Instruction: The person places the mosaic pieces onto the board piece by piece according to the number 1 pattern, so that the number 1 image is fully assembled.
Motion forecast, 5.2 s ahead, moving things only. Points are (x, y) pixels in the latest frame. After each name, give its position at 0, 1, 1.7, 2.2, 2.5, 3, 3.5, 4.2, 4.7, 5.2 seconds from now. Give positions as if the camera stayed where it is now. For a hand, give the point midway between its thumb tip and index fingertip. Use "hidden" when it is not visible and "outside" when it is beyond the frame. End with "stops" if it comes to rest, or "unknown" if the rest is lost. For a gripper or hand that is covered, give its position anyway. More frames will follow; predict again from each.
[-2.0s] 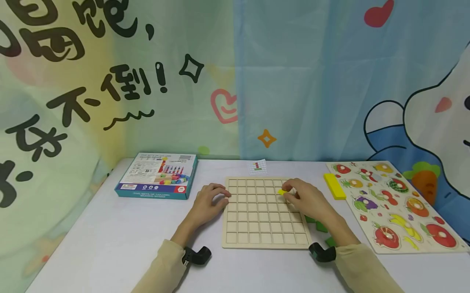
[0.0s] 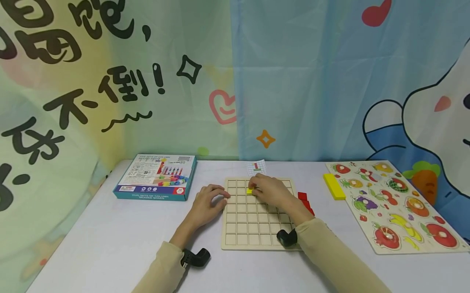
red square mosaic piece: (302, 196) (302, 196) (302, 196) (302, 196) (302, 196) (305, 196) (304, 196) (293, 190) (283, 189) (273, 190)
right hand: (256, 190) (261, 186) (291, 188) (303, 192) (305, 194) (307, 193) (308, 191) (300, 186) (290, 185) (280, 186)

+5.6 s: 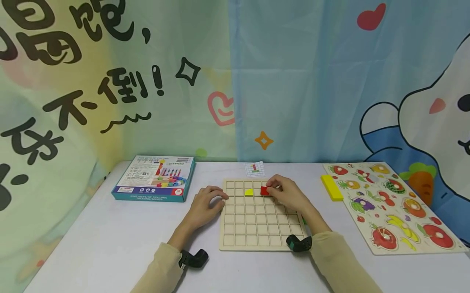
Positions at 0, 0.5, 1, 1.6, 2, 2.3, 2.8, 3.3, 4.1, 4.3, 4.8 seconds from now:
red square mosaic piece: (306, 214) (306, 214) (306, 214) (306, 214) (306, 214) (306, 214) (306, 214) (306, 214) (306, 213) (306, 213) (303, 203)
right hand: (271, 186) (267, 187) (265, 188) (265, 188) (266, 187) (274, 187) (289, 190) (303, 201) (307, 212) (308, 213) (304, 203)

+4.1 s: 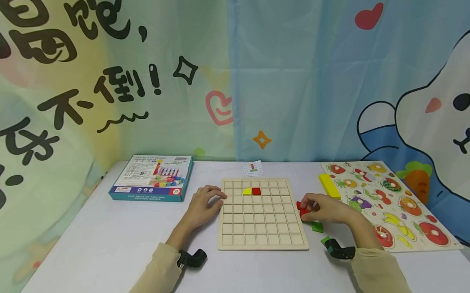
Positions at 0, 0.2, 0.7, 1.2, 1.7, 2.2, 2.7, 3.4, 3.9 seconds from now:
red square mosaic piece: (304, 212) (304, 212) (301, 202) (289, 198) (279, 197) (268, 197) (258, 199) stops
right hand: (305, 211) (306, 212) (302, 202) (291, 199) (282, 198) (272, 198) (264, 199) stops

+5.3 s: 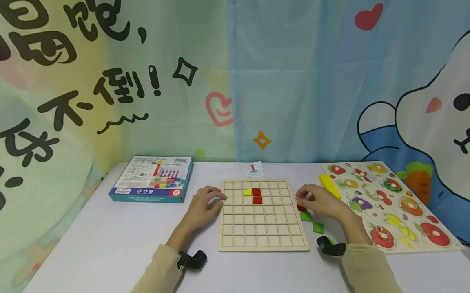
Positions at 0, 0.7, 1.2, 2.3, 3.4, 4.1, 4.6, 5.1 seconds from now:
red square mosaic piece: (301, 207) (301, 203) (299, 198) (281, 201) (261, 208) stops
right hand: (301, 198) (305, 199) (303, 193) (286, 197) (267, 204) (265, 205) (265, 206) (271, 204)

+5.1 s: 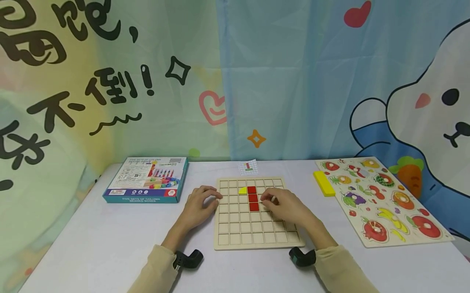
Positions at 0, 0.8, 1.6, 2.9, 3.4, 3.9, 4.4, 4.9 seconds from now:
green square mosaic piece: (301, 213) (301, 213) (300, 210) (276, 202) (267, 205) (257, 207) (249, 213) (247, 216)
right hand: (267, 201) (294, 201) (300, 208) (278, 201) (269, 203) (260, 209) (252, 215) (251, 216)

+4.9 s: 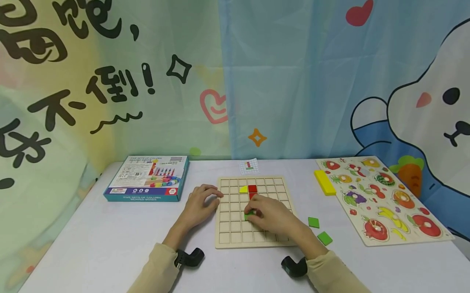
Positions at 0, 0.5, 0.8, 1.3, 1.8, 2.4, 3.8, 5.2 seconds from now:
green square mosaic piece: (314, 222) (314, 222) (314, 222) (314, 222) (314, 222) (314, 222) (309, 216) (289, 208)
right hand: (252, 214) (254, 214) (252, 214) (254, 213) (275, 202) (300, 208) (314, 217) (293, 206)

